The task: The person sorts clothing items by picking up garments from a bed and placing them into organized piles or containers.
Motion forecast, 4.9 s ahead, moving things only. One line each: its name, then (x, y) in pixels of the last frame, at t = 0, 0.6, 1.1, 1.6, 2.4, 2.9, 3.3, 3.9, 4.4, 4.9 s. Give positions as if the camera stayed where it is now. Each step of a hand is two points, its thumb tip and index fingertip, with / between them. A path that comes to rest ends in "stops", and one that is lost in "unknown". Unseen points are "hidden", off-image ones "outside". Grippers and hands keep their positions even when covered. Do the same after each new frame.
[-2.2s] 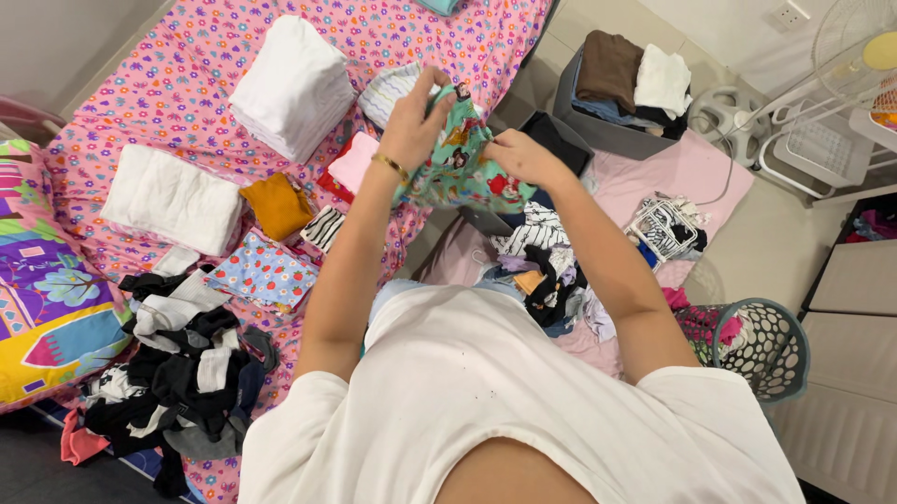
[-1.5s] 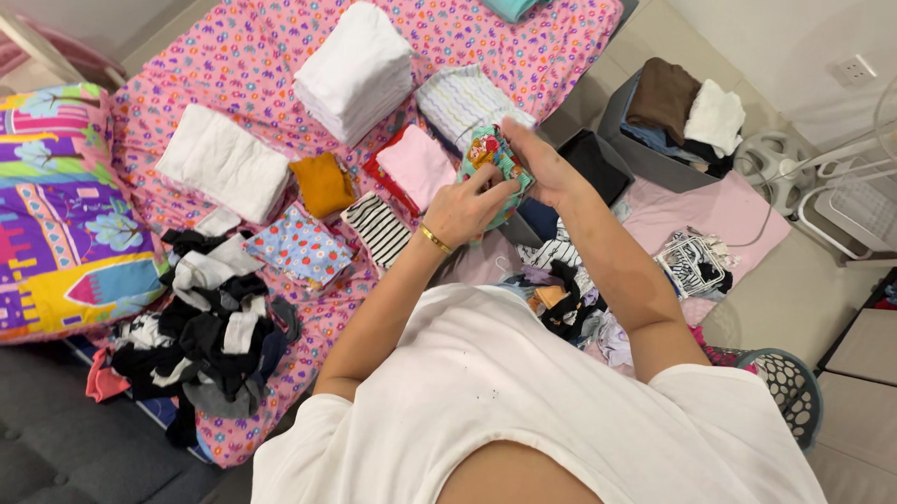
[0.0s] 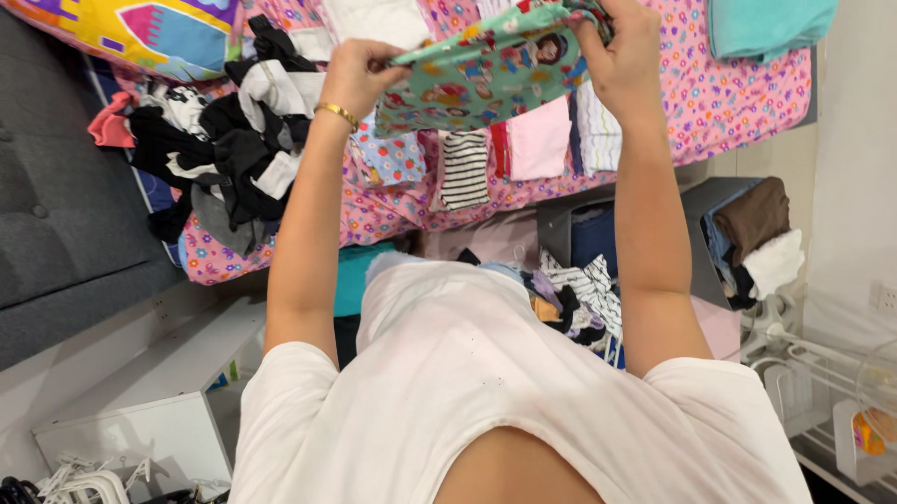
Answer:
mint green princess-print pants: (484, 73) (353, 81) (357, 106) (352, 98) (356, 100) (350, 96) (321, 56) (341, 23) (340, 67) (346, 87)
left hand: (406, 74)/(405, 57) (343, 158)/(344, 144) (344, 182)/(338, 182) (339, 173)/(344, 180) (347, 159)/(351, 168) (335, 147)/(337, 153) (304, 94)/(287, 52) (287, 22)/(301, 11) (296, 69)/(274, 20) (330, 117)/(334, 113)
right hand: (583, 16)/outside (419, 123)/(411, 105) (373, 94)/(374, 86) (353, 107)/(356, 73) (409, 147)/(392, 125) (408, 132)/(392, 115) (388, 61)/(386, 56) (412, 54)/(416, 35) (393, 96)/(388, 88) (387, 49)/(358, 59)

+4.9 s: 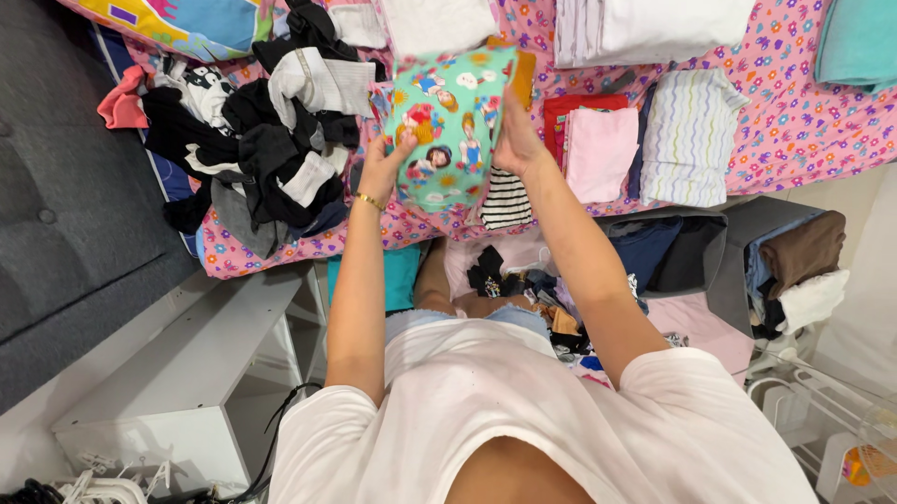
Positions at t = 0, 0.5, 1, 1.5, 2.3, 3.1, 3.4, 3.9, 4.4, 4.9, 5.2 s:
mint green princess-print pants: (446, 126) (439, 66) (441, 96) (447, 101) (442, 71) (428, 55) (444, 46) (571, 166) stops
white pants with black bows and stripes: (634, 291) (634, 291) (634, 291) (634, 291) (634, 291) (634, 291) (634, 291) (634, 291) (634, 291) (634, 291) (652, 288)
left hand: (413, 146)/(414, 135) (411, 109)/(415, 104) (424, 135)/(422, 127) (429, 152)/(427, 145) (433, 159)/(396, 131) (447, 169)/(415, 113) (420, 158)/(398, 86) (481, 217)/(477, 144) (539, 278)/(566, 235) (550, 294)/(573, 259) (549, 280)/(567, 252)
right hand: (505, 92)/(463, 91) (477, 95)/(482, 67) (474, 115)/(484, 92) (477, 147)/(488, 118) (465, 132)/(470, 107) (426, 60)/(419, 46) (422, 128)/(422, 101) (491, 190)/(505, 168) (553, 287)/(563, 280) (582, 248)/(604, 239) (585, 261)/(586, 260)

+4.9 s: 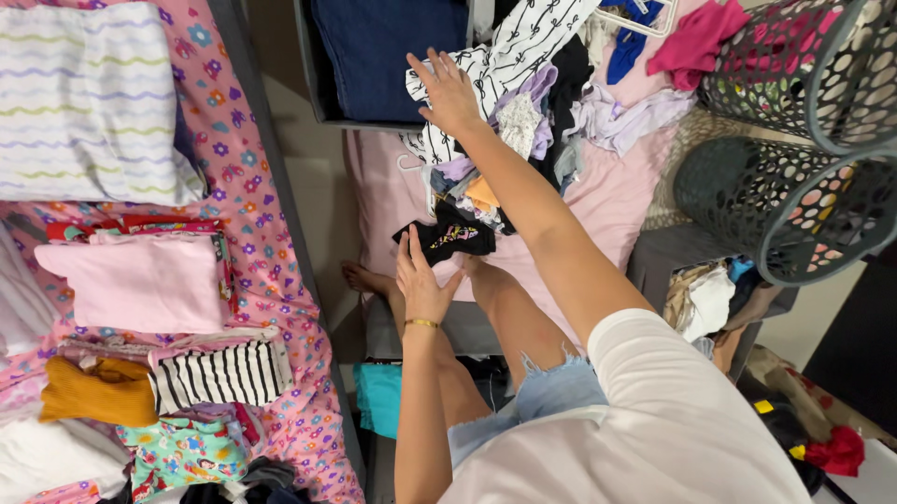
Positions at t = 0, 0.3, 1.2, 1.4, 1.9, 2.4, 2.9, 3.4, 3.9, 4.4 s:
white pants with black bows and stripes: (507, 59) (495, 69) (412, 334) (338, 390) (209, 455) (142, 412) (245, 408) outside (271, 365) (191, 401)
left hand: (463, 273)/(408, 227) (440, 268)/(397, 231) (296, 355)/(243, 338) (195, 503)/(110, 498) outside unknown
right hand: (428, 110)/(414, 61) (453, 115)/(454, 103) (527, 315)/(491, 289) (474, 397)/(497, 361) outside (201, 380)/(194, 307) (109, 296)/(105, 320) outside outside outside

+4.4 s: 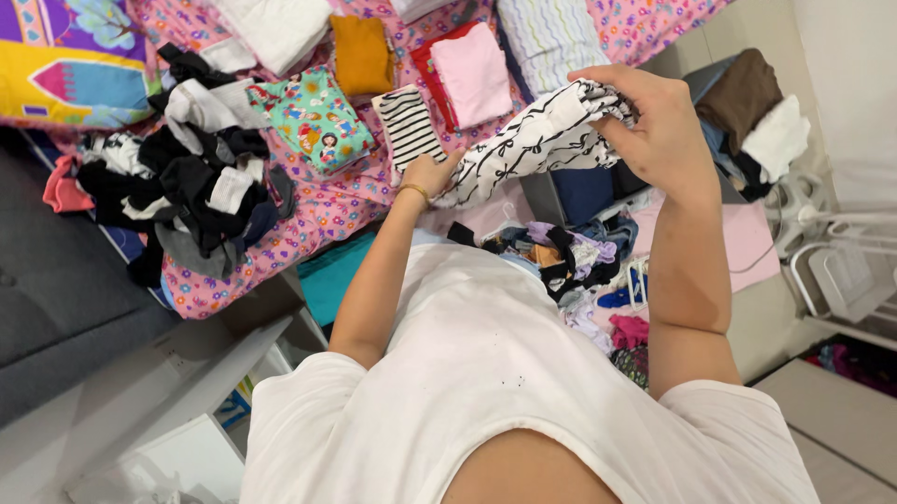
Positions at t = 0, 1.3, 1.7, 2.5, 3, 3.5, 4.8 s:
white pants with black bows and stripes: (530, 137) (490, 95) (484, 91) (385, 97) (385, 152) (394, 154) (409, 142)
left hand: (464, 149)/(447, 177) (402, 105)/(375, 107) (383, 119)/(373, 103) (319, 129)/(300, 121) (372, 209)/(375, 202) (395, 235)/(385, 229) (388, 191)/(408, 189)
right hand: (593, 115)/(579, 74) (591, 33)/outside (586, 56)/(571, 15) (441, 42)/(450, 18) (443, 216)/(435, 200) (391, 135)/(389, 123) (431, 134)/(423, 136)

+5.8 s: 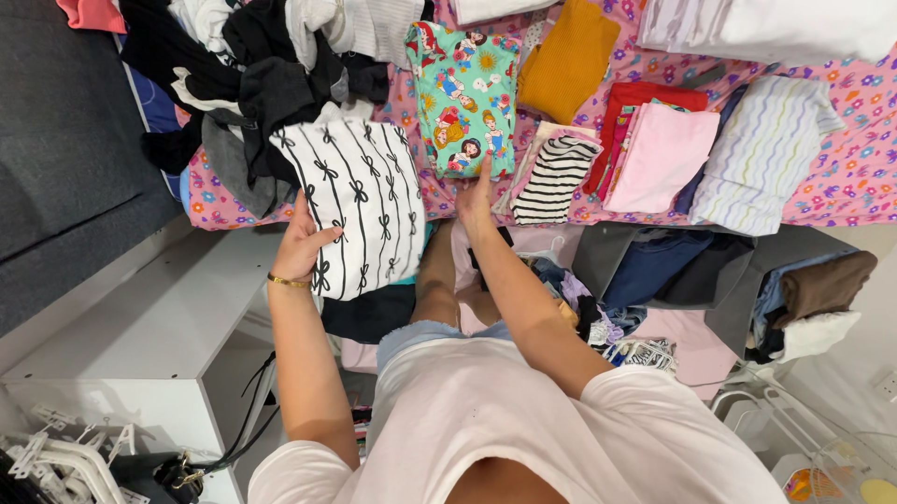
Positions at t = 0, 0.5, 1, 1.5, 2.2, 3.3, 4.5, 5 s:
mint green princess-print pants: (465, 101) (473, 111) (476, 122) (479, 125) (657, 234) (449, 174) (449, 182) (446, 174)
white pants with black bows and stripes: (357, 203) (367, 211) (376, 227) (388, 233) (457, 159) (389, 148) (472, 99) (472, 99)
stack of folded blue and pink printed clothes: hidden hidden hidden hidden (547, 145) (447, 105) (475, 145) (475, 145)
left hand: (342, 231)/(323, 178) (346, 238)/(324, 183) (358, 251)/(338, 199) (367, 255)/(352, 204) (439, 203)/(423, 145) (395, 190)/(391, 192) (458, 153)/(447, 125) (440, 100)/(433, 97)
right hand: (493, 151)/(478, 143) (490, 151)/(475, 141) (479, 155)/(492, 157) (482, 146)/(498, 142) (672, 236)/(640, 190) (460, 211)/(462, 201) (457, 218)/(474, 208) (458, 209)/(480, 209)

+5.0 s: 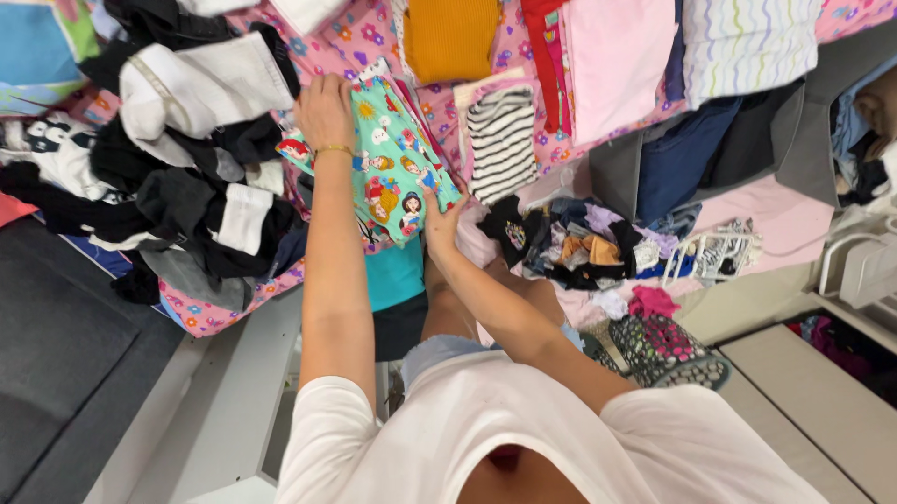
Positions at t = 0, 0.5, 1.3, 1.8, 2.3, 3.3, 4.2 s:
mint green princess-print pants: (390, 161) (372, 109) stops
white speckled shorts: hidden hidden (648, 217) (647, 215) (715, 257) outside outside
small light orange garment: (594, 251) (594, 251) (618, 216) (601, 200) stops
left hand: (347, 82)/(339, 81) (404, 158)/(368, 119) (628, 231)/(629, 212) (605, 232)/(601, 220) (625, 247)/(651, 239) outside outside
right hand: (426, 190)/(453, 177) (403, 194)/(418, 177) (601, 216)/(610, 211) (625, 218)/(634, 216) (708, 288)/(717, 288) outside outside

